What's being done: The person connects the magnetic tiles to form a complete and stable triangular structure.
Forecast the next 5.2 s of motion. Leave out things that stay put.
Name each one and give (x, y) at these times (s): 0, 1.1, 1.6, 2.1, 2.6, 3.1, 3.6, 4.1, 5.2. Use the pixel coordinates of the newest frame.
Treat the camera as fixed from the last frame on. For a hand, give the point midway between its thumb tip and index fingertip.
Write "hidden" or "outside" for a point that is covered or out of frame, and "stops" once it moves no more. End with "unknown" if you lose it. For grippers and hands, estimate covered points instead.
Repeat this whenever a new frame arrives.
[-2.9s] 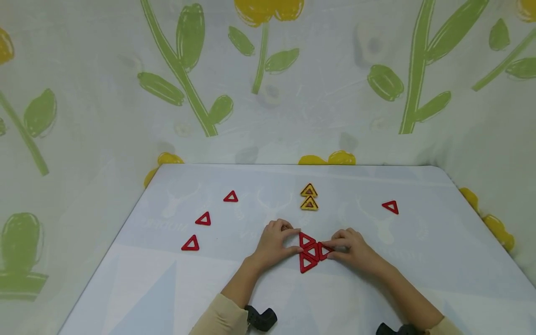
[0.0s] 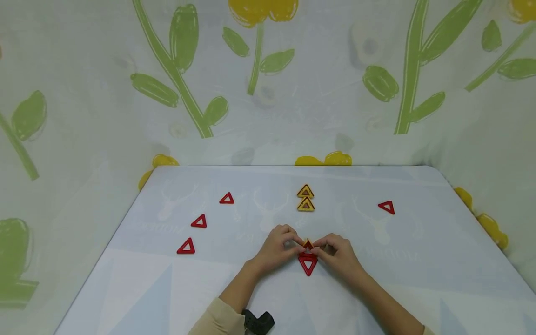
red and yellow four-tile magnetic assembly: (308, 254) (310, 254) (310, 251) (309, 250) (307, 250) (307, 247) (306, 239) (306, 228) (306, 218)
left hand: (303, 250) (300, 252) (297, 253) (298, 253) (299, 252) (298, 250) (298, 244) (298, 234) (299, 223)
right hand: (312, 250) (311, 259) (320, 254) (318, 253) (315, 254) (312, 252) (312, 243) (311, 233) (312, 222)

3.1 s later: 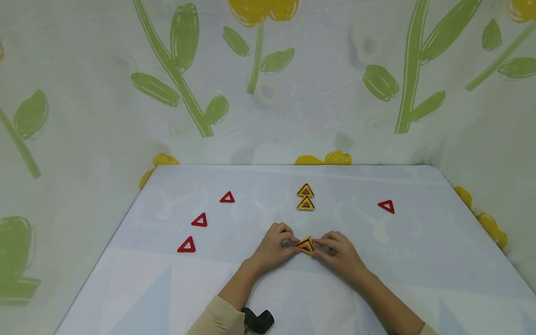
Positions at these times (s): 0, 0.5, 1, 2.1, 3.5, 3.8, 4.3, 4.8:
red and yellow four-tile magnetic assembly: (307, 246) (306, 238) (306, 227) (306, 217) stops
left hand: (298, 249) (297, 243) (298, 233) (299, 222) (237, 216) (210, 217) (182, 237) (187, 246)
right hand: (312, 251) (312, 242) (311, 232) (312, 221) (383, 203) (387, 203) stops

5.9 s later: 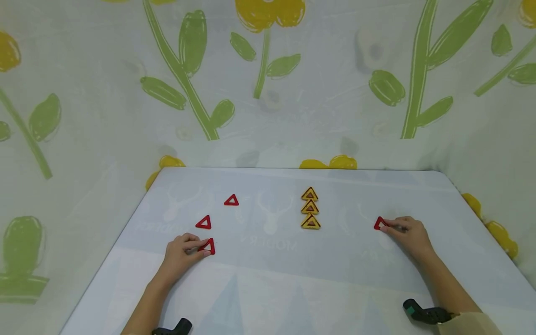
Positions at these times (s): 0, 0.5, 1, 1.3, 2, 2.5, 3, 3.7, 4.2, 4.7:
red triangular magnetic tile: (209, 247) (216, 247) (228, 246) (235, 247) (252, 249) (263, 251) (272, 254) (293, 261) (302, 259) (305, 260)
red triangular magnetic tile: (380, 224) (378, 230) (373, 234) (369, 238) (357, 245) (348, 249) (340, 253) (330, 258) (322, 260) (318, 260)
left hand: (205, 248) (212, 249) (225, 249) (231, 249) (249, 251) (260, 253) (271, 255) (293, 262) (302, 260) (305, 260)
right hand: (385, 226) (382, 233) (377, 236) (372, 240) (359, 248) (351, 252) (342, 256) (331, 261) (323, 262) (319, 261)

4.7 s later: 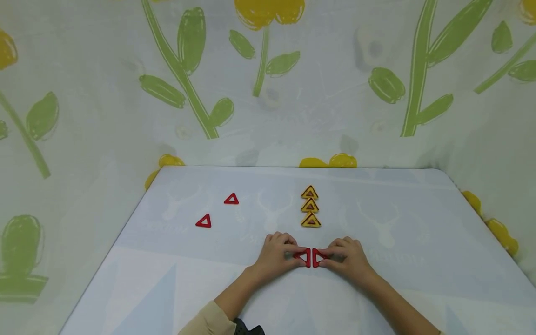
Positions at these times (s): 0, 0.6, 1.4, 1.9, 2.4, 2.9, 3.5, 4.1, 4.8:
red triangular magnetic tile: (204, 221) (204, 221) (204, 221) (204, 221) (204, 221) (204, 221) (209, 221) (220, 223) (239, 224)
left hand: (305, 258) (303, 258) (260, 242) (225, 230) (203, 224) (204, 222) (209, 223) (219, 225) (239, 227)

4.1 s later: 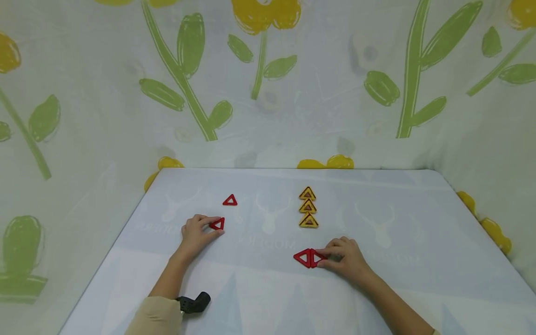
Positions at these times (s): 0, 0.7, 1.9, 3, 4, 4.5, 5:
red triangular magnetic tile: (219, 224) (238, 225) (267, 230) (287, 238) (298, 245) stops
left hand: (218, 226) (238, 227) (267, 232) (289, 241) (299, 249) (296, 246) (281, 232)

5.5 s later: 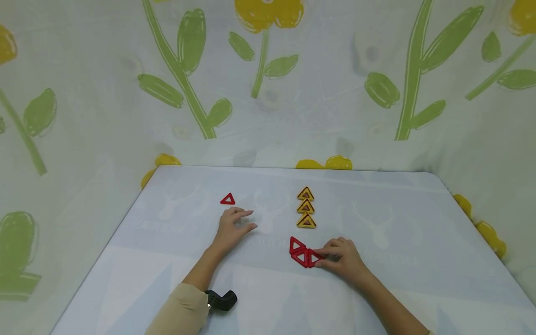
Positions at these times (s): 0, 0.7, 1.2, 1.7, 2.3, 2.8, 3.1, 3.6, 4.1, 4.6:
red triangular magnetic tile: (228, 199) (228, 199) (228, 200) (231, 202) (235, 206) (239, 212) (243, 218) (247, 224) (253, 231) (258, 235)
left hand: (253, 220) (226, 206) (227, 201) (229, 203) (231, 206) (234, 214) (238, 219) (243, 227) (248, 233) (254, 238)

